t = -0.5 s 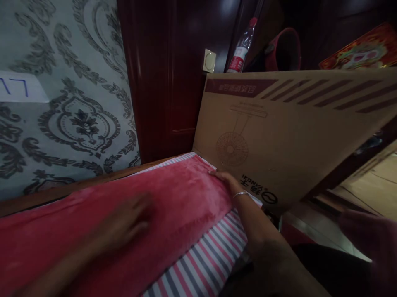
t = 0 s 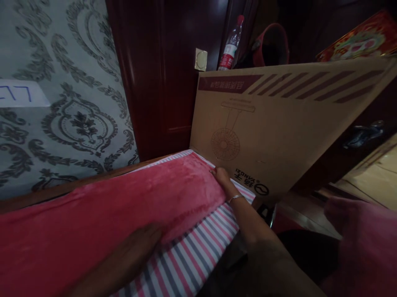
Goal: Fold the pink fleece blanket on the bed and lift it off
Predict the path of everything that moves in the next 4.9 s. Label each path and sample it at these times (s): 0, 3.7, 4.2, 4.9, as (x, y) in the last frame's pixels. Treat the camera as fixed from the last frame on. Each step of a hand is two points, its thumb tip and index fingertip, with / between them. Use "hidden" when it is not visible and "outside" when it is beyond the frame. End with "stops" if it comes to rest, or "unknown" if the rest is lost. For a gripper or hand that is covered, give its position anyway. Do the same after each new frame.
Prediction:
pink fleece blanket: (105, 227) outside (91, 289) (96, 282)
right hand: (209, 172)/(212, 172) (205, 204)/(210, 185) (130, 222)/(131, 206) (119, 197)/(118, 189)

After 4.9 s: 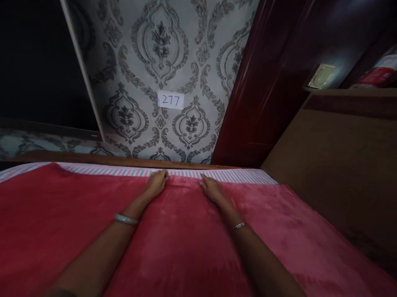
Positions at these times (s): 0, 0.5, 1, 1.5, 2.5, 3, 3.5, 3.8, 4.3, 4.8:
pink fleece blanket: (174, 238) (176, 239) (175, 239) (175, 244) (158, 242) (166, 239) (180, 231) (185, 231) (186, 229) (190, 230)
left hand: (166, 177)/(167, 180) (169, 180)/(166, 180) (163, 184)/(163, 186) (162, 182)/(163, 182) (183, 193)/(186, 190) (194, 186)/(192, 188) (220, 182)/(215, 182) (225, 183)/(221, 184) (223, 179)/(221, 181) (231, 187)/(227, 187)
right hand: (202, 183)/(200, 176) (206, 184)/(206, 186) (206, 183)/(203, 184) (207, 184)/(204, 182) outside (234, 263)/(230, 264) outside/(257, 282) outside/(270, 289) outside (287, 227)/(280, 228)

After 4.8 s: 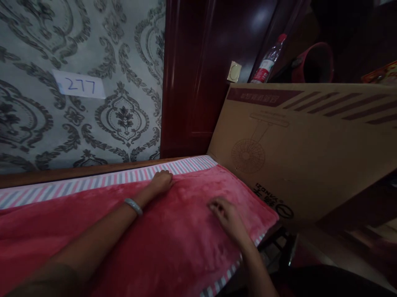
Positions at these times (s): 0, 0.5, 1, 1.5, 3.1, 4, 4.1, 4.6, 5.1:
pink fleece blanket: (133, 241) (142, 232) (145, 229) (145, 226) (59, 296) outside outside (53, 270) (41, 277)
left hand: (174, 181)/(172, 182) (170, 178)/(172, 177) (165, 177)/(167, 177) (164, 177)/(166, 178) (33, 209)/(38, 212) outside outside outside outside
right hand: (211, 205)/(207, 207) (204, 176)/(200, 176) (203, 174)/(205, 167) (211, 176)/(215, 170) (120, 193)/(119, 184) (76, 211)/(78, 208) (77, 212)/(79, 208) (93, 187)/(101, 182) (26, 198)/(40, 196)

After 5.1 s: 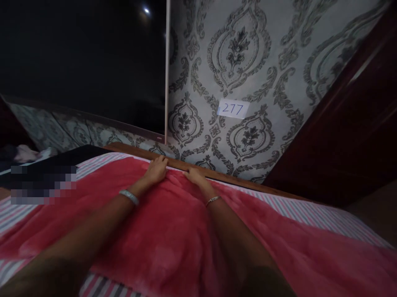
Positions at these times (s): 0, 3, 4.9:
pink fleece blanket: (183, 233) (154, 228) (149, 214)
left hand: (166, 169)/(168, 166) (60, 277)/(56, 291) (110, 165)/(106, 170)
right hand: (183, 173)/(185, 174) (162, 174)/(164, 179) (151, 175)/(156, 179)

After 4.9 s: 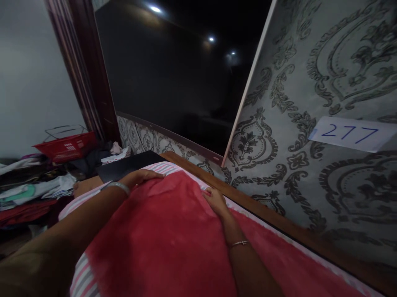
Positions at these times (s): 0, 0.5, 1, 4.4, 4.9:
pink fleece blanket: (195, 246) (196, 244) (200, 239) outside outside
right hand: (201, 192)/(205, 199) (207, 188)/(206, 190) (207, 184)/(206, 187) outside/(194, 271) outside

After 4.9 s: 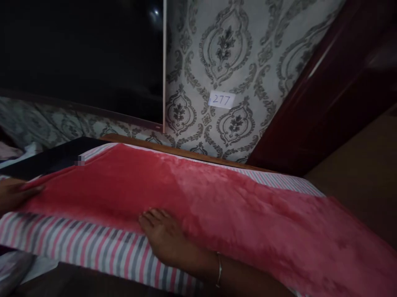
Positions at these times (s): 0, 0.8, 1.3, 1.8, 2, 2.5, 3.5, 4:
pink fleece blanket: (189, 206) (209, 207) (218, 209) (224, 206) (230, 206) (234, 199) stops
right hand: (150, 232)/(139, 220) (280, 186)/(269, 179) (277, 188)/(271, 183) (278, 181)/(273, 180) (304, 181)/(297, 175) (329, 194)/(319, 191) (334, 188)/(329, 183) (333, 208)/(335, 203)

